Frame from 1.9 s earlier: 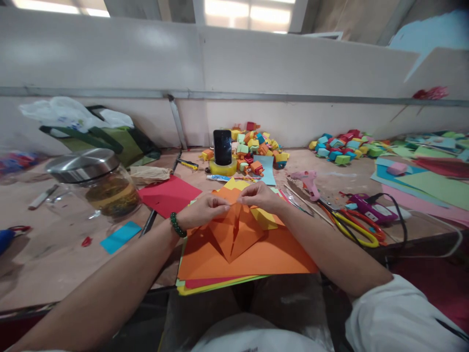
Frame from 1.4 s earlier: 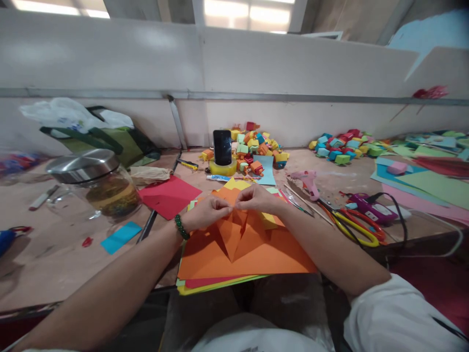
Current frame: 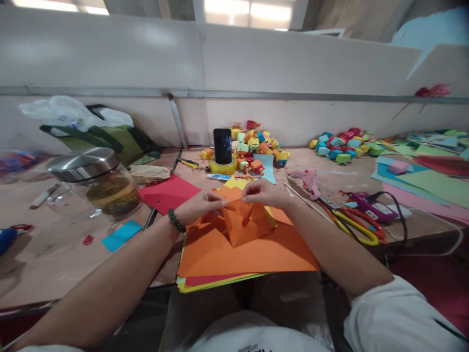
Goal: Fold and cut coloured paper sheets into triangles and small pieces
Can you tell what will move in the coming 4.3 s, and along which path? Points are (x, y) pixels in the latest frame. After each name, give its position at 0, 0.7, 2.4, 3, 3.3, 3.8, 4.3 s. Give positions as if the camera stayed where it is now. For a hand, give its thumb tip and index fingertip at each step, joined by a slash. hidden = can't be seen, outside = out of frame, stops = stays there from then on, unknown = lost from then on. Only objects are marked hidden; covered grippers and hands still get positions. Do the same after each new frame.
folded orange paper: (240, 219) (241, 217) (228, 187) (223, 184) (226, 188) (233, 188) (233, 187)
left hand: (232, 206)/(228, 211) (235, 205)/(228, 208) (234, 193)/(234, 191) (226, 190)/(226, 185) (225, 192)/(224, 187) (228, 193)/(228, 185) (228, 186)/(220, 172)
right hand: (242, 202)/(244, 202) (248, 197)/(249, 198) (235, 195)/(234, 182) (239, 191)/(238, 173) (240, 201)/(231, 183) (241, 189)/(237, 187) (237, 184)/(243, 174)

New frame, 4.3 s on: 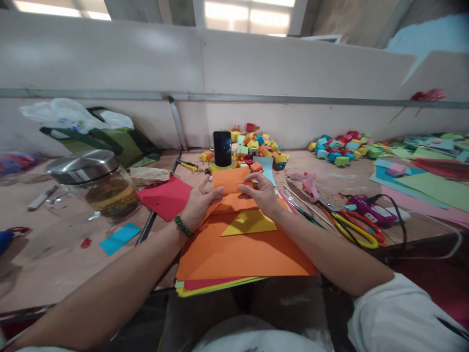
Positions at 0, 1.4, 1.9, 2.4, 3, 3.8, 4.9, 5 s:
folded orange paper: (232, 190) (232, 192) (232, 193) (231, 195) (228, 198) (235, 198) stops
left hand: (228, 188)/(220, 174) (227, 189)/(227, 191) (228, 191)/(226, 192) (225, 194)/(223, 190) (217, 188)/(218, 195) (238, 204)/(232, 208) (233, 202)/(234, 205) (234, 204)/(236, 203)
right hand: (237, 186)/(242, 176) (236, 189)/(238, 191) (238, 189)/(239, 191) (242, 191)/(236, 185) (249, 196)/(243, 193) (232, 212)/(234, 209) (232, 208)/(233, 201) (233, 209)/(233, 203)

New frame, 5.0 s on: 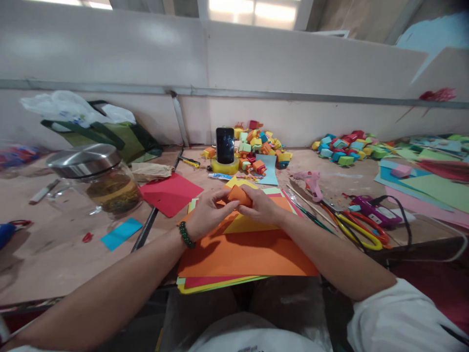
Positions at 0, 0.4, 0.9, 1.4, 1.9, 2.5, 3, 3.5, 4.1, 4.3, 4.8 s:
folded orange paper: (238, 197) (237, 199) (234, 201) (230, 202) (230, 201) (238, 198) (241, 204) (243, 203) (243, 203) (243, 203) (237, 206)
left hand: (237, 201)/(239, 200) (234, 201)/(235, 199) (231, 201)/(228, 208) (228, 200)/(220, 206) (232, 202)/(231, 206) (236, 199)/(238, 199) (238, 198)/(242, 199) (240, 200)/(241, 199) (241, 201)/(243, 201) (240, 203)/(241, 203) (235, 208)/(234, 209)
right hand: (236, 206)/(235, 201) (239, 209)/(235, 205) (234, 215)/(232, 207) (231, 210)/(225, 189) (234, 208)/(227, 187) (236, 200)/(237, 201) (236, 196)/(243, 200) (236, 194)/(244, 201) (235, 198)/(244, 202) (236, 198)/(244, 202) (231, 216)/(240, 213)

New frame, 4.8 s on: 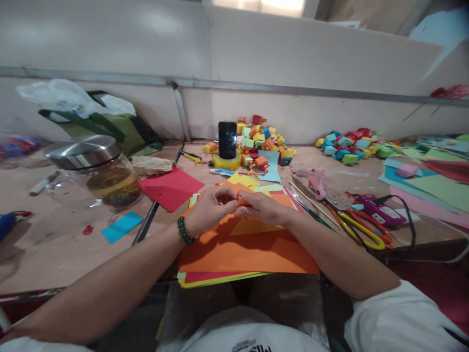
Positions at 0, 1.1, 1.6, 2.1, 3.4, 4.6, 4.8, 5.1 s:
folded orange paper: (239, 201) (239, 210) (239, 210) (243, 211) (243, 183) (243, 190) stops
left hand: (237, 203)/(236, 205) (233, 208)/(232, 214) (233, 210)/(234, 216) (239, 210)/(237, 218) (238, 193)/(228, 193) (246, 207)/(238, 212) stops
right hand: (232, 211)/(242, 208) (234, 214)/(246, 216) (236, 217)/(250, 215) (239, 221)/(255, 215) (254, 188)/(248, 178) (249, 184)/(250, 188) (247, 181)/(251, 187) (248, 178)/(254, 185)

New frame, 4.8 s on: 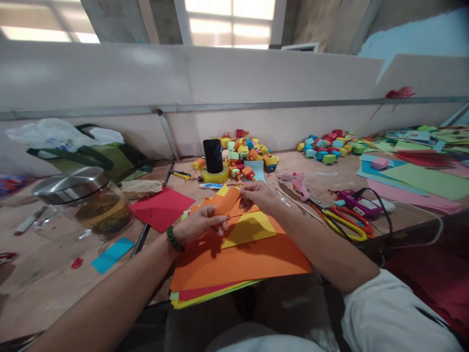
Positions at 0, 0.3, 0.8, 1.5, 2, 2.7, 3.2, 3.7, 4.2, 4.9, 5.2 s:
folded orange paper: (229, 202) (227, 201) (227, 205) (227, 201) (225, 206) (223, 205) (229, 209) (231, 206) (232, 212) (248, 228) (251, 225)
left hand: (231, 218)/(225, 224) (229, 218)/(224, 222) (233, 222)/(228, 226) (231, 218)/(227, 222) (232, 214)/(231, 214) (232, 212)/(227, 219) (237, 215)/(233, 222) (232, 217)/(227, 213) (237, 225)/(231, 198) (243, 243)/(244, 242) (244, 249)/(244, 243)
right hand: (231, 193)/(237, 198) (231, 190)/(239, 196) (232, 205)/(231, 201) (233, 186)/(237, 189) (232, 203)/(241, 201) (227, 206)/(232, 194) (227, 199)/(231, 206) (231, 191)/(237, 196) (231, 197)/(239, 201) (253, 215)/(256, 212) (253, 215)/(253, 216)

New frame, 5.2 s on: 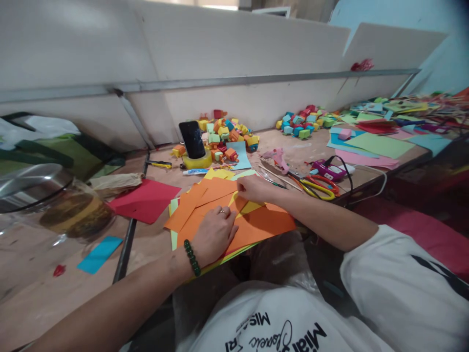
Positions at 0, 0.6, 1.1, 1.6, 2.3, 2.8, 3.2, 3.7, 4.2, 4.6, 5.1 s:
left hand: (235, 225)/(234, 220) (236, 225)/(235, 219) (237, 226)/(231, 225) (235, 228)/(231, 229) (234, 228)/(232, 231) (233, 228)/(232, 228) stops
right hand: (240, 194)/(240, 194) (240, 195)/(243, 196) (230, 206)/(232, 206) (232, 202)/(234, 201) (229, 209)/(233, 209) (237, 205)/(245, 201) unknown

